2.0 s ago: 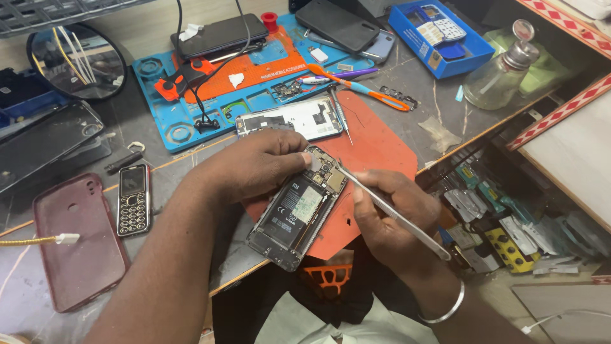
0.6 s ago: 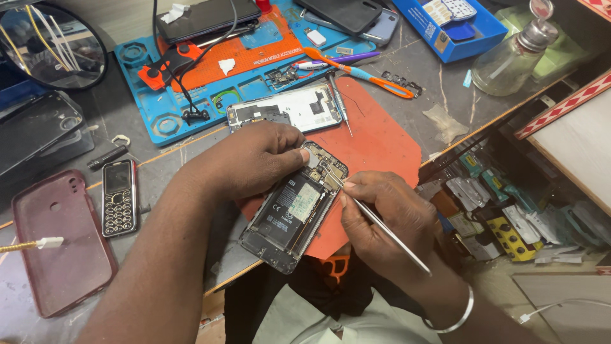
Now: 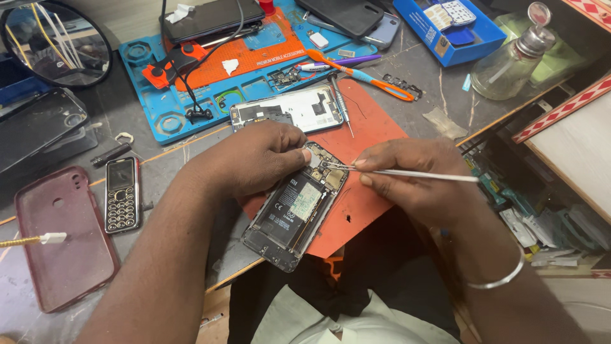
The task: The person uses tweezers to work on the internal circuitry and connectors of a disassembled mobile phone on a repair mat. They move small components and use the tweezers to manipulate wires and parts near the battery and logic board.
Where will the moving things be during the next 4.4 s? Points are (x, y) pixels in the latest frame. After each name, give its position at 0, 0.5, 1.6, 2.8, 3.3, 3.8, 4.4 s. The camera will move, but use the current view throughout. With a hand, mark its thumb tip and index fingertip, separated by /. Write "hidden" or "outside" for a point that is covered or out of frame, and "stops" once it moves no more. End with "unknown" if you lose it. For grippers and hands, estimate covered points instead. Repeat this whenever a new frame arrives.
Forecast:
metal curved-tip tweezers: (403, 173) (401, 188) (388, 220) (390, 190) (398, 159) (383, 118) (362, 112)
right hand: (367, 180)/(364, 165) (353, 188)/(356, 172) (344, 191)/(353, 179) (347, 182)/(366, 180) (363, 169)/(373, 161) (356, 151)/(360, 137) (347, 145)/(344, 130)

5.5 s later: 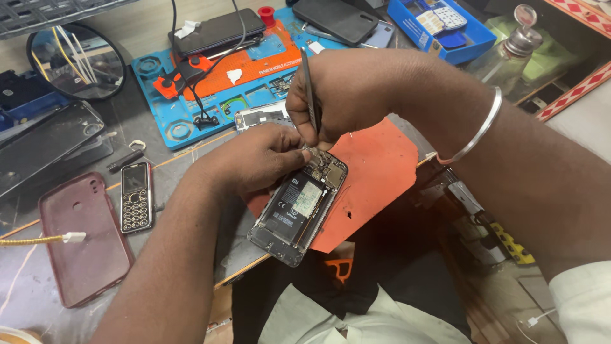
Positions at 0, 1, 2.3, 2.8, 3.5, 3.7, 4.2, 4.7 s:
metal curved-tip tweezers: (310, 98) (394, 207) (377, 227) (392, 200) (399, 151) (396, 138) (377, 109) (349, 95)
right hand: (327, 151)/(321, 141) (359, 194)/(364, 180) (346, 200)/(356, 192) (360, 190)/(362, 179) (373, 170)/(370, 158) (369, 164)/(366, 151) (362, 144)/(351, 134) (350, 138)/(330, 135)

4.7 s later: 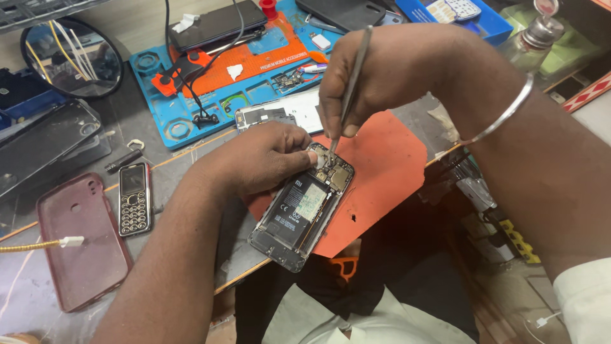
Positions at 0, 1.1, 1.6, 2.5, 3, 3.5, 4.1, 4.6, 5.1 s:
metal curved-tip tweezers: (350, 92) (349, 175) (410, 173) (387, 221) (384, 226) (394, 208) (406, 188) (395, 210) (380, 223)
left hand: (314, 161)/(303, 169) (320, 161)/(319, 172) (312, 160)/(295, 171) (312, 158)/(293, 168) (316, 159)/(303, 167) (314, 158)/(300, 166) (313, 160)/(295, 169) stops
right hand: (351, 137)/(331, 134) (362, 178)/(351, 189) (376, 172)/(381, 159) (352, 200)/(360, 190) (351, 199)/(359, 190) (357, 194)/(362, 185) (368, 188)/(371, 175) (358, 195)/(365, 183) (345, 197)/(358, 187)

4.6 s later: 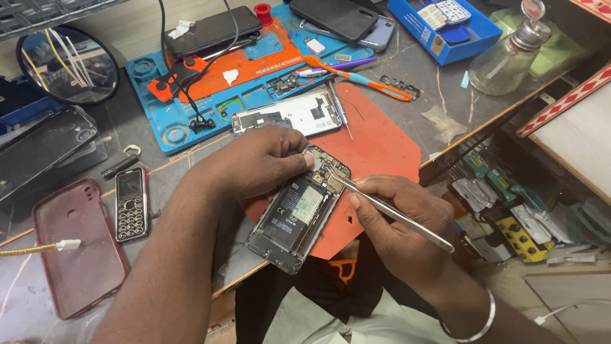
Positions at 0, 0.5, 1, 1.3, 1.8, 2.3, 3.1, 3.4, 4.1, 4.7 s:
metal curved-tip tweezers: (393, 212) (378, 225) (364, 232) (378, 219) (393, 193) (396, 183) (403, 194) (404, 180) (408, 174) (406, 163)
right hand: (356, 198)/(362, 186) (344, 200)/(356, 190) (336, 203)/(349, 199) (347, 198)/(356, 191) (361, 187)/(364, 178) (368, 186)/(368, 172) (373, 191)/(373, 179) (375, 189)/(373, 174) (374, 186)/(373, 169) (372, 177)/(370, 163)

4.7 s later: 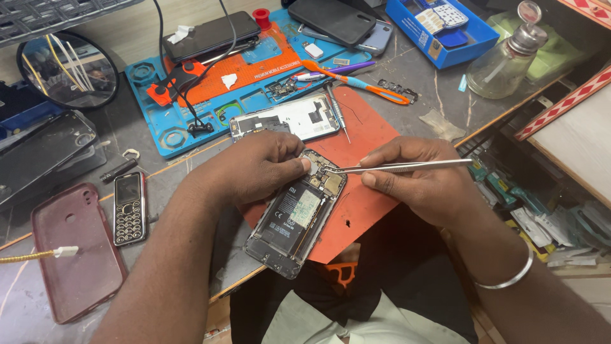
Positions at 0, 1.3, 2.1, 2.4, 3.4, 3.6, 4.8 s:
metal curved-tip tweezers: (402, 166) (405, 134) (402, 165) (402, 190) (378, 223) (383, 217) (397, 162)
left hand: (309, 165)/(298, 169) (308, 166)/(285, 174) (308, 167)/(291, 175) stops
right hand: (369, 180)/(367, 166) (373, 159)/(371, 142) (370, 182)/(370, 166) (364, 191)/(367, 178) (346, 205)/(353, 197) (352, 203)/(359, 195) (363, 174)/(369, 164)

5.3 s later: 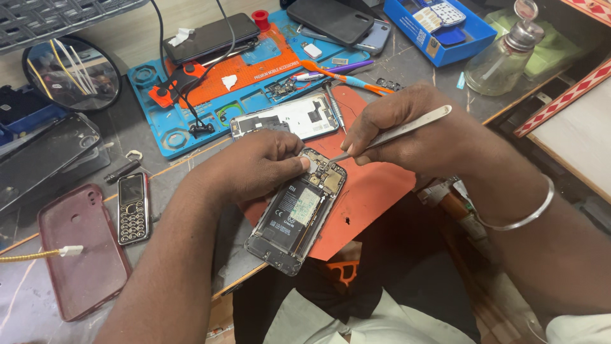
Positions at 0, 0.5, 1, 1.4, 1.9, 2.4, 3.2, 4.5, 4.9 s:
metal curved-tip tweezers: (391, 134) (429, 158) (420, 187) (418, 189) (420, 222) (395, 236) (378, 245) (367, 196) (363, 196)
left hand: (308, 166)/(291, 173) (307, 164)/(287, 174) (311, 168)/(321, 173) (307, 170)/(321, 173) (312, 170)/(312, 172) (312, 174)/(304, 171) (312, 172)/(303, 172) (308, 170)/(307, 165) (309, 170)/(307, 170)
right hand: (361, 163)/(361, 151) (400, 166)/(399, 156) (391, 177)/(388, 177) (390, 180)/(386, 180) (373, 204)/(379, 186) (357, 212)/(356, 196) (355, 215)/(346, 204) (333, 185)/(331, 171) (329, 186)/(324, 177)

